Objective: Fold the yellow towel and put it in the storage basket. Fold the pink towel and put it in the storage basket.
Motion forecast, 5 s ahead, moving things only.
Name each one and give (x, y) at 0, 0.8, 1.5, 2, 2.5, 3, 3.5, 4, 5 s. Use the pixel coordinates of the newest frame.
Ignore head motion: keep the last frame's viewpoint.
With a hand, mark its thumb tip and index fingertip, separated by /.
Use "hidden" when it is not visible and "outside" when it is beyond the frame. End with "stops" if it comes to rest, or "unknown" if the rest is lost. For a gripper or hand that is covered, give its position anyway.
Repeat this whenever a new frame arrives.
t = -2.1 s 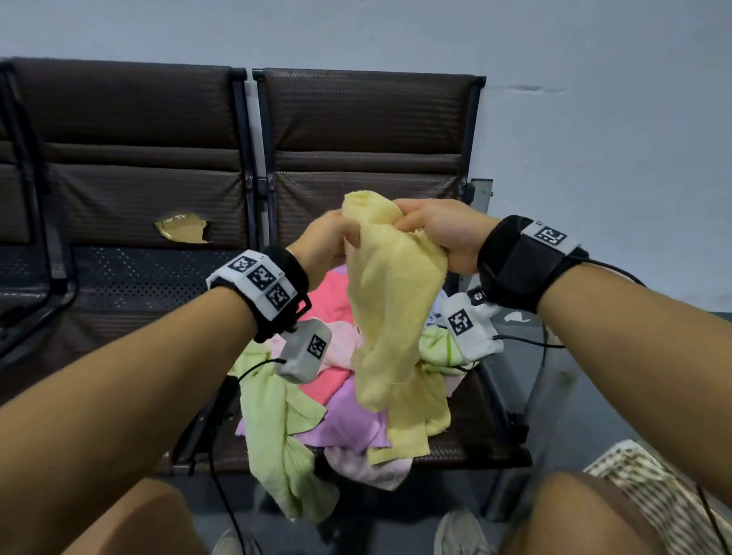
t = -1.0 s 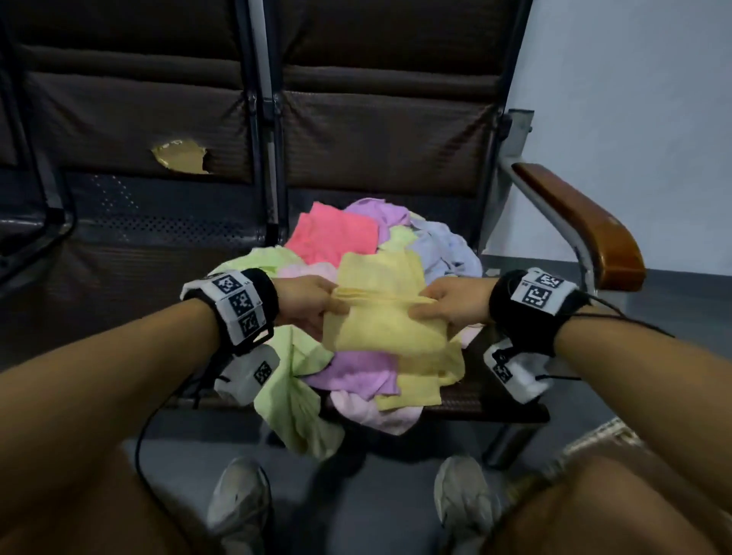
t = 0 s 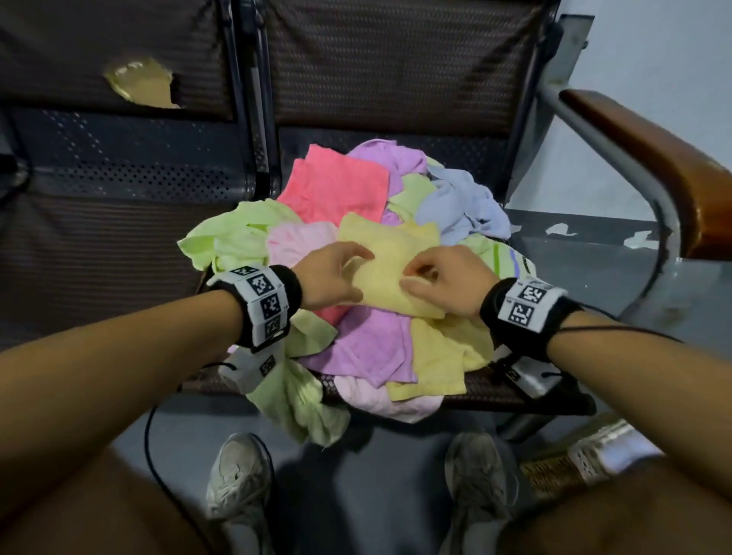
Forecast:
yellow towel: (389, 263) (390, 308) (464, 292) outside (727, 548) (698, 549) outside hidden hidden
pink striped towel: (304, 241) (304, 241) (304, 241) (304, 241) (304, 241) (304, 241) (304, 241) (378, 267) (384, 279)
left hand: (358, 296)/(370, 261) (350, 254)/(329, 287) (442, 207)/(429, 180) outside (707, 529)/(682, 512) (713, 492)/(687, 491) (661, 349)/(652, 358) (364, 275)/(360, 251) (374, 201)/(364, 231)
right hand: (401, 282)/(406, 274) (421, 278)/(426, 290) (435, 238)/(438, 223) outside outside/(723, 536) (709, 516)/(707, 533) (651, 376)/(646, 392) (399, 278)/(400, 257) (390, 250)/(395, 244)

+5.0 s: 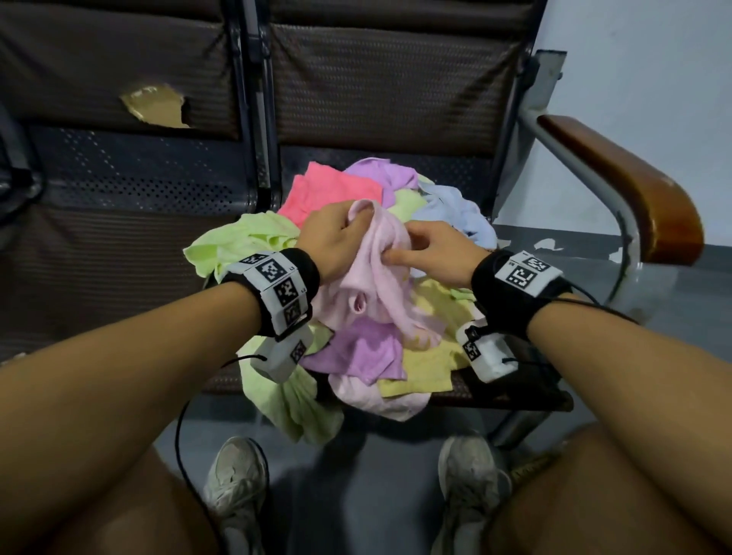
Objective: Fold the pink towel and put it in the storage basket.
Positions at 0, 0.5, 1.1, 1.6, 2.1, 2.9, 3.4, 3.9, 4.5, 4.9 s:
pink striped towel: (372, 275) (381, 270) (397, 262) (365, 252) (375, 275) (381, 274) (393, 265) (396, 256) (394, 262) (388, 259)
left hand: (366, 210)/(356, 237) (352, 219)/(374, 216) (391, 254)/(386, 221) (340, 199)/(336, 196) (320, 260)/(303, 226) (395, 248)/(369, 230) (370, 212)/(368, 215) (389, 209)/(402, 205) (391, 202)/(400, 198) (385, 195)/(400, 185)
right hand: (381, 255)/(386, 251) (405, 264)/(412, 215) (400, 227)/(410, 230) (398, 266)/(404, 242) (429, 242)/(435, 246) (404, 256)/(404, 260) (427, 209)/(426, 233) (421, 199)/(431, 228) (386, 225)/(403, 249) (378, 229)/(382, 234)

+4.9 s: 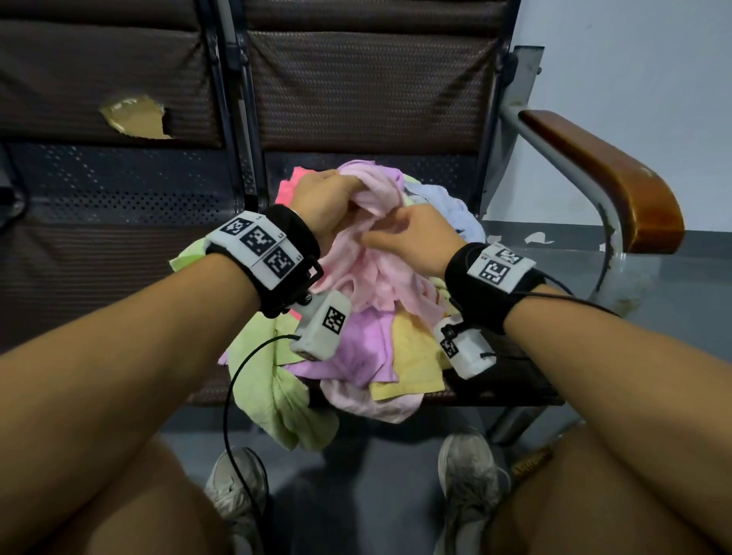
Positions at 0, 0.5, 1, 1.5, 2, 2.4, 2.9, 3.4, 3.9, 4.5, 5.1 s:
pink striped towel: (375, 261) (379, 246) (391, 255) (373, 270) (379, 266) (371, 255) (362, 241) (392, 187) (422, 154) (388, 166) (398, 217)
left hand: (366, 198)/(381, 187) (350, 188)/(360, 182) (341, 212)/(331, 207) (307, 211)/(310, 206) (318, 207)/(320, 214) (265, 216)/(274, 217) (253, 184)/(273, 198) (274, 125)/(280, 112) outside/(254, 52) (237, 3)/(237, 58) (405, 69)/(416, 112)
right hand: (362, 232)/(366, 237) (414, 211)/(415, 225) (450, 217)/(461, 237) (428, 264)/(453, 281) (445, 276)/(461, 289) (447, 237)/(462, 254) (455, 213)/(456, 229) (494, 88)/(486, 110) (496, 56)/(525, 86) (475, 29)/(521, 61) (432, 110)/(421, 117)

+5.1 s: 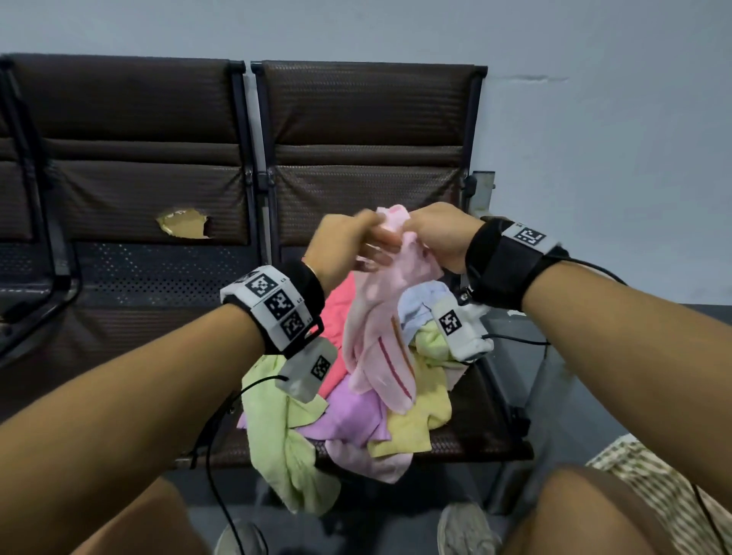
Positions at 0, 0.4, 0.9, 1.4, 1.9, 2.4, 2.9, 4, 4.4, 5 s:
pink striped towel: (383, 307) (396, 280) (380, 226) (371, 381) (362, 345) (360, 340) (371, 331) outside outside outside
left hand: (383, 222)/(391, 242) (367, 213)/(365, 225) (353, 201)/(344, 192) (333, 409)/(345, 400) (335, 326)/(324, 318) (341, 341)/(334, 335) (377, 311)/(386, 321) outside outside outside
right hand: (403, 238)/(396, 242) (394, 232)/(405, 234) (416, 187)/(404, 186) (404, 402)/(407, 405) (373, 325)/(375, 307) (371, 347)/(378, 354) (383, 328)/(367, 312) outside unknown

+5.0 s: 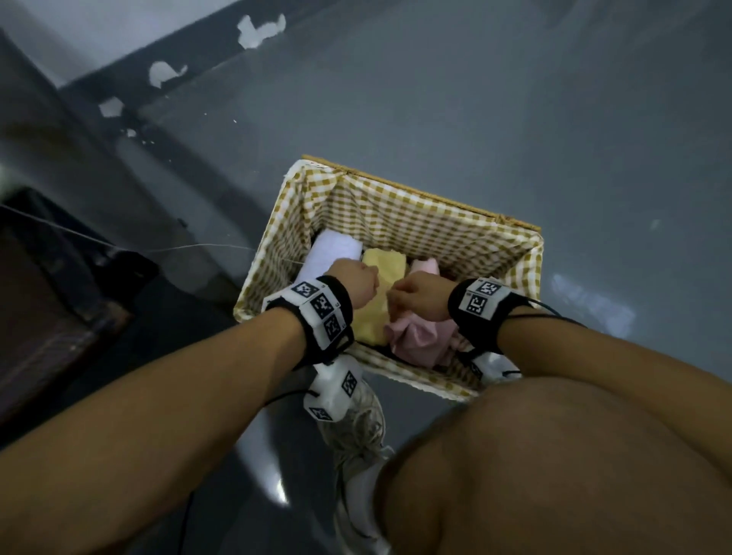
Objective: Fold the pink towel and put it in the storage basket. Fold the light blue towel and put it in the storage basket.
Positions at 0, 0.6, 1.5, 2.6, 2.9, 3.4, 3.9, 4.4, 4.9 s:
left hand: (372, 271)/(378, 281) (249, 217)/(246, 232) outside outside outside unknown
right hand: (386, 290)/(390, 313) (260, 220)/(273, 256) outside outside unknown

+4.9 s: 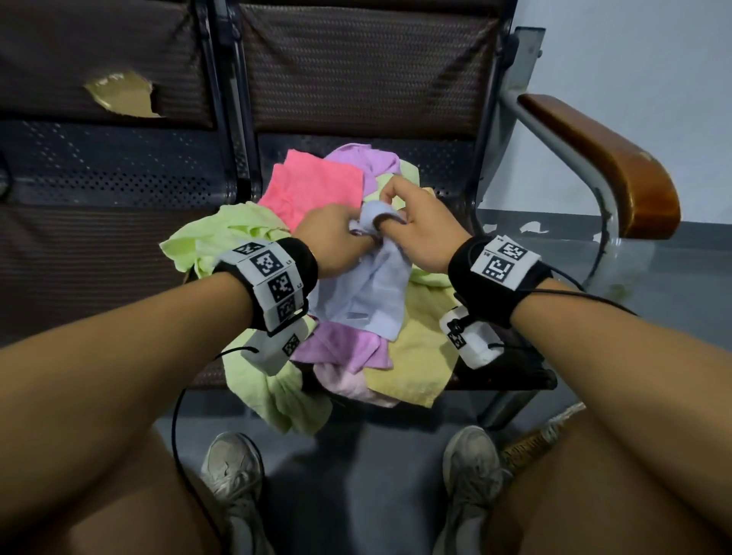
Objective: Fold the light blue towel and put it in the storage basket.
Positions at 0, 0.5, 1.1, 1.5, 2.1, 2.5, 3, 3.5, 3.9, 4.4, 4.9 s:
light blue towel: (368, 277) (366, 212) (363, 235) (369, 217) (367, 241) (360, 249) (374, 234) (381, 175) (409, 134) (394, 177) (405, 188)
left hand: (374, 238)/(372, 235) (335, 169)/(327, 167) (370, 169)/(370, 171) (299, 156)/(317, 146) (272, 181)/(285, 162) (271, 189)/(282, 176) (260, 180)/(280, 167) (262, 43)/(240, 64) outside (373, 0)/(380, 14) (378, 89)/(400, 83)
right hand: (377, 217)/(384, 213) (435, 173)/(437, 188) (354, 225)/(373, 249) (416, 171)/(407, 189) (439, 204)/(449, 223) (443, 247)/(450, 267) (468, 205)/(446, 209) (521, 50)/(541, 93) outside/(588, 36) outside/(433, 26) (450, 35)/(413, 52)

